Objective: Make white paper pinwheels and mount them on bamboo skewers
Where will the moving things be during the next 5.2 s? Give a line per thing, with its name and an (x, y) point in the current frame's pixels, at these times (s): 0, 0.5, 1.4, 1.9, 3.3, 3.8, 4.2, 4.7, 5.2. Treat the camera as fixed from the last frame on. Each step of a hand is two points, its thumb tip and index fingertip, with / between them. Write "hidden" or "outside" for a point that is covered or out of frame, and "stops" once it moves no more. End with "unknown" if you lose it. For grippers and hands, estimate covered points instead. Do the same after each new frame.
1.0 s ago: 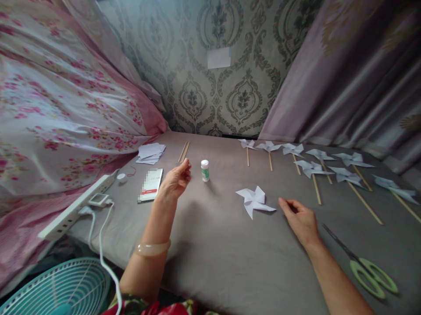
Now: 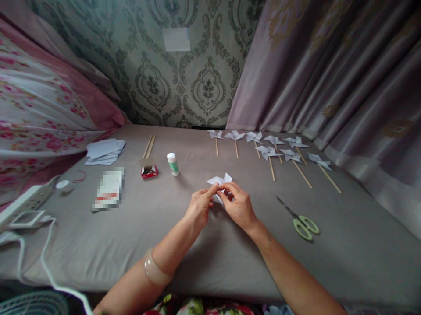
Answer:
white paper pinwheel: (220, 186) (223, 187) (225, 185) (227, 181) (232, 178) stops
left hand: (221, 183)/(217, 192) (218, 178)/(218, 182) (217, 179)/(217, 179) (222, 173)/(216, 173) (232, 182)/(231, 177) stops
right hand: (219, 191)/(217, 191) (230, 184)/(230, 186) (234, 181)/(235, 182) stops

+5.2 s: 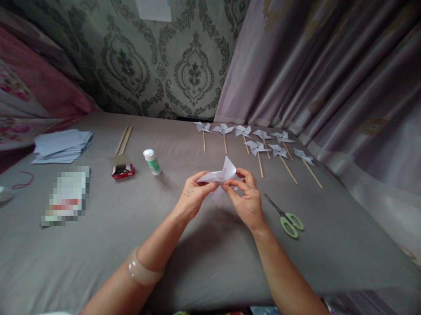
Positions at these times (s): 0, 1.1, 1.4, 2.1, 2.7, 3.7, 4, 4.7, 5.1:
white paper pinwheel: (222, 178) (222, 178) (223, 178) (222, 181) (220, 186) stops
left hand: (222, 184)/(219, 179) (224, 188)/(221, 181) (224, 186)/(220, 180) (224, 188)/(221, 182) (222, 188)/(219, 184) stops
right hand: (224, 185)/(223, 185) (223, 184)/(227, 186) (223, 184)/(235, 178) (222, 185)/(220, 182) (219, 186)/(217, 184) stops

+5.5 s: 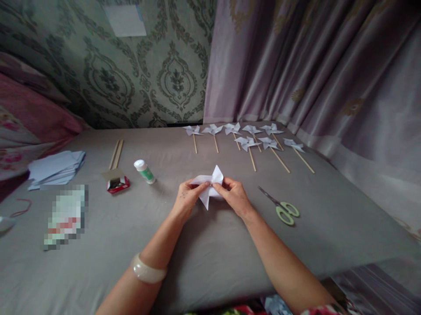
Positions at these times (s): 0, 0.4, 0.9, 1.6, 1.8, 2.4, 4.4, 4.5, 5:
bamboo skewer: (116, 155) (116, 155) (116, 155) (116, 155) (116, 155) (116, 155) (108, 157) (105, 151) (82, 112)
left hand: (211, 184)/(210, 183) (210, 183)/(210, 185) (212, 184)/(212, 185) (208, 181)/(207, 178) (208, 186)/(207, 181) (211, 185)/(209, 181) (114, 168)/(110, 164) unknown
right hand: (213, 185)/(211, 184) (211, 187)/(209, 184) (212, 188)/(210, 186) (214, 187)/(215, 176) (219, 184)/(216, 183) (217, 182)/(218, 181) (210, 188)/(210, 185) (210, 188)/(210, 184) (214, 185)/(213, 181)

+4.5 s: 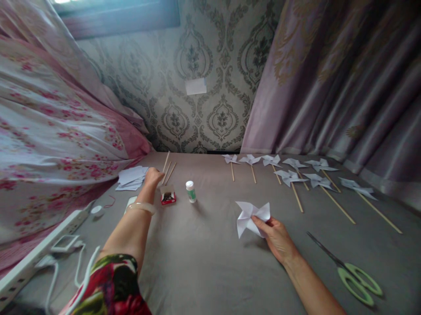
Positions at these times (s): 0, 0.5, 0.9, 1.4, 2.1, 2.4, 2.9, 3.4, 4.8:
white paper pinwheel: (251, 217) (255, 215) (265, 212) (264, 219) (262, 224) (258, 232) (263, 217) (258, 204) (259, 208)
bamboo skewer: (166, 168) (168, 143) (227, 178) (255, 211) (260, 223) (256, 229) (242, 234) (242, 233) (244, 236)
right hand: (252, 218)/(251, 214) (257, 216)/(255, 211) (268, 214)/(267, 211) (267, 219)/(261, 212) (263, 225)/(260, 219) (259, 230)/(255, 225) (265, 218)/(261, 212) (256, 203)/(254, 203) (256, 205)/(257, 209)

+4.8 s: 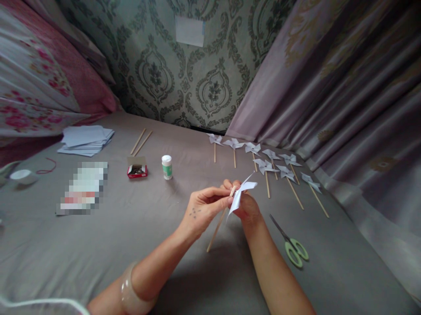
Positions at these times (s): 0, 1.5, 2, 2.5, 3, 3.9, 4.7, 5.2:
white paper pinwheel: (239, 193) (228, 176) (232, 175) (225, 183) (224, 180) (223, 166) (225, 169) (226, 169)
bamboo skewer: (220, 220) (216, 213) (218, 211) (213, 217) (213, 215) (212, 204) stops
left hand: (236, 200)/(234, 195) (229, 195)/(228, 194) (232, 195)/(232, 194) (227, 199)/(224, 200) (227, 198)/(224, 197) (219, 190)/(219, 192) (222, 193)/(220, 194) (222, 193)/(220, 194)
right hand: (239, 191)/(236, 194) (229, 176)/(226, 178) (233, 175)/(228, 174) (220, 182)/(221, 183) (222, 178)/(221, 180) (244, 185)/(231, 174) (247, 190)/(235, 184) (245, 198)/(232, 197)

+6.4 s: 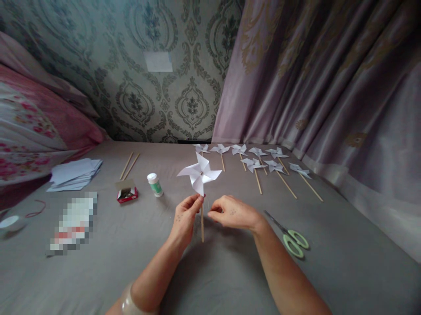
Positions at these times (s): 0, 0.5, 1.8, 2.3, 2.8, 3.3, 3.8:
white paper pinwheel: (201, 173) (193, 174) (231, 162) stops
bamboo skewer: (202, 210) (201, 210) (234, 182) stops
right hand: (211, 215)/(214, 222) (201, 219)/(200, 221) (235, 188)/(233, 189) (235, 186)/(234, 187) stops

